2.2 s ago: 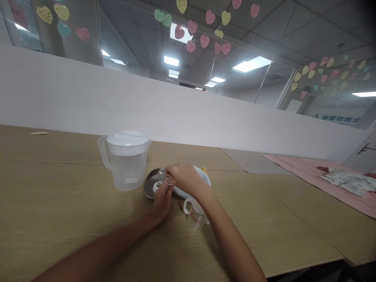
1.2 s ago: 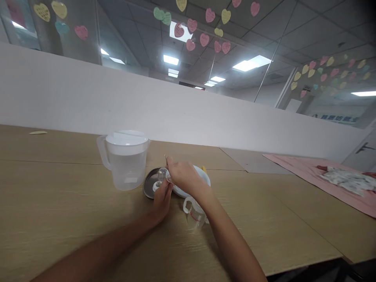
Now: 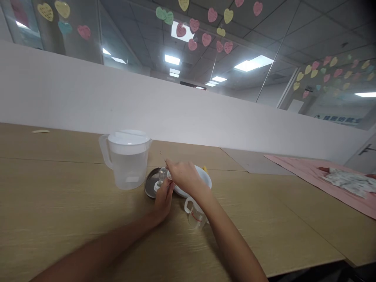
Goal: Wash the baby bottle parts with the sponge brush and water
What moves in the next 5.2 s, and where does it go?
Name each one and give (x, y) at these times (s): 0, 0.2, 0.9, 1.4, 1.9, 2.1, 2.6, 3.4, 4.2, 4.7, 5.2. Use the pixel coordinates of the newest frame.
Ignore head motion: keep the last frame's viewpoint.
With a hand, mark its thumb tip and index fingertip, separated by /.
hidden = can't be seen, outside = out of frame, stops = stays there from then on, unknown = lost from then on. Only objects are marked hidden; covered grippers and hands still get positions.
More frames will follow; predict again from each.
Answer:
thin wire cleaning brush: (166, 161) (166, 160) (165, 161) (165, 163) (165, 155) (173, 153) (188, 172) (182, 179) stops
clear round silicone straw insert: (170, 177) (170, 177) (171, 178) (171, 178) (171, 178) (173, 181) (173, 181) (181, 186) (192, 183) (196, 172) (201, 159)
clear baby bottle with white handles: (197, 215) (197, 215) (197, 215) (197, 215) (197, 215) (197, 215) (197, 215) (197, 215) (198, 211) (197, 210) (193, 208)
left hand: (173, 182)/(177, 180) (173, 182)/(177, 183) (175, 183)/(179, 181) (173, 182)/(178, 184) (173, 182)/(178, 183) (173, 183)/(180, 184) (174, 183)/(180, 185) (178, 187)/(179, 187) (199, 222)/(197, 194) (196, 221)/(199, 196) (191, 218)/(195, 193)
right hand: (170, 169)/(170, 167) (170, 168)/(170, 165) (169, 170)/(171, 172) (169, 171)/(171, 172) (168, 165)/(169, 165) (174, 155)/(174, 158) (198, 162)/(198, 162) (181, 187)/(178, 185) (197, 185)/(191, 187) (185, 188)/(181, 190) (201, 163)/(199, 163)

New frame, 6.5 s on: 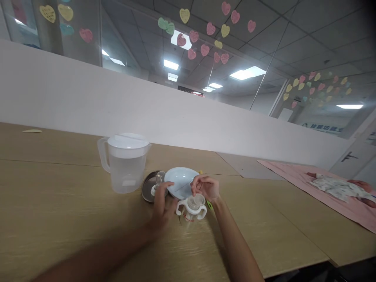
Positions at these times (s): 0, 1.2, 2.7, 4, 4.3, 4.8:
white screw collar with nipple: (155, 190) (185, 184) (193, 179) (208, 169) (211, 188) (193, 197)
left hand: (173, 198)/(172, 185) (184, 177)/(178, 165) (185, 178)/(184, 178) (192, 200)/(189, 180) (192, 215)/(192, 196) (188, 213)/(186, 193)
right hand: (200, 179)/(193, 188) (193, 186)/(183, 174) (193, 186)/(191, 173) (204, 169)/(205, 163) (207, 188)/(213, 181) (195, 204)/(195, 193)

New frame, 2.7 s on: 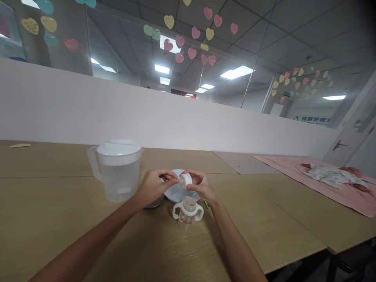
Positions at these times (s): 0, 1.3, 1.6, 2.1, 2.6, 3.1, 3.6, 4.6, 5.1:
white screw collar with nipple: (186, 181) (201, 169) (204, 188) (187, 200) (187, 201) stops
left hand: (178, 180)/(177, 181) (186, 202)/(182, 183) (188, 218)/(187, 198) (185, 217)/(181, 196) (185, 216)/(183, 196) (185, 217)/(184, 197) (188, 218)/(185, 198) (187, 218)/(184, 199) (187, 218)/(188, 199)
right hand: (186, 189)/(184, 175) (197, 170)/(198, 164) (201, 189)/(206, 181) (190, 206)/(190, 195) (190, 206)/(188, 196) (189, 206)/(193, 196) (196, 205)/(189, 195) (192, 216)/(192, 207) (192, 217)/(192, 206)

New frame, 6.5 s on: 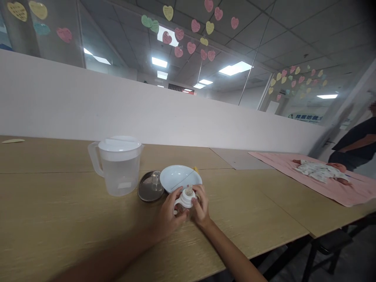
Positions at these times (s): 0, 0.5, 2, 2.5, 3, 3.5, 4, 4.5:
clear plastic bottle cap: (156, 181) (156, 181) (155, 181) (156, 182) (189, 190) stops
left hand: (185, 210)/(183, 189) (186, 209)/(181, 187) (154, 182)/(157, 167) (153, 183)/(157, 177) (190, 197)/(196, 187) (188, 203)/(191, 188) (189, 202)/(191, 190) (189, 197)/(191, 188)
right hand: (193, 198)/(188, 190) (187, 200)/(191, 192) (185, 199)/(189, 186) (185, 199)/(188, 190) (185, 199)/(193, 184) (183, 202)/(192, 184) (183, 201)/(191, 185) (184, 199)/(191, 185)

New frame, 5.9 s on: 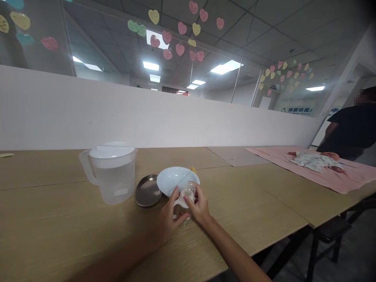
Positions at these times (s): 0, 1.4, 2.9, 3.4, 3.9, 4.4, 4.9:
clear plastic bottle cap: (189, 190) (192, 184) (177, 184) stops
left hand: (186, 215)/(178, 189) (188, 216)/(186, 195) (186, 215)/(186, 195) (188, 217)/(183, 192) stops
right hand: (185, 197)/(187, 186) (195, 187)/(194, 177) (182, 205)/(183, 196) (187, 206)/(189, 189) (196, 194)/(191, 184) (196, 197)/(199, 183) (184, 210)/(185, 195)

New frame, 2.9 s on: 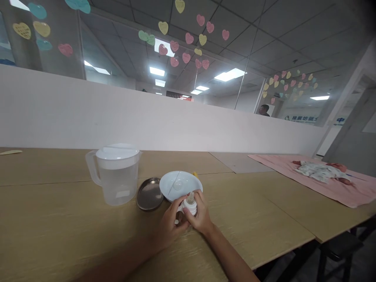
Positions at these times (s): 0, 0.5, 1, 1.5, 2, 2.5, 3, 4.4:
clear round silicone straw insert: hidden hidden hidden hidden hidden (206, 165) (198, 179) hidden
white screw collar with nipple: (190, 203) (191, 204) (191, 203) (190, 202) (188, 205) (208, 160) (199, 172) (183, 187)
left hand: (187, 221)/(189, 200) (190, 222)/(185, 196) (190, 221)/(186, 196) (189, 221)/(186, 197) (188, 220)/(184, 195) (188, 223)/(185, 197) (189, 222)/(187, 198) (180, 184)/(183, 172)
right hand: (184, 209)/(185, 201) (189, 211)/(192, 194) (199, 199)/(194, 189) (199, 203)/(202, 188) (186, 215)/(188, 200) (207, 163)/(208, 162) (201, 171)/(197, 174) (181, 198)/(182, 179)

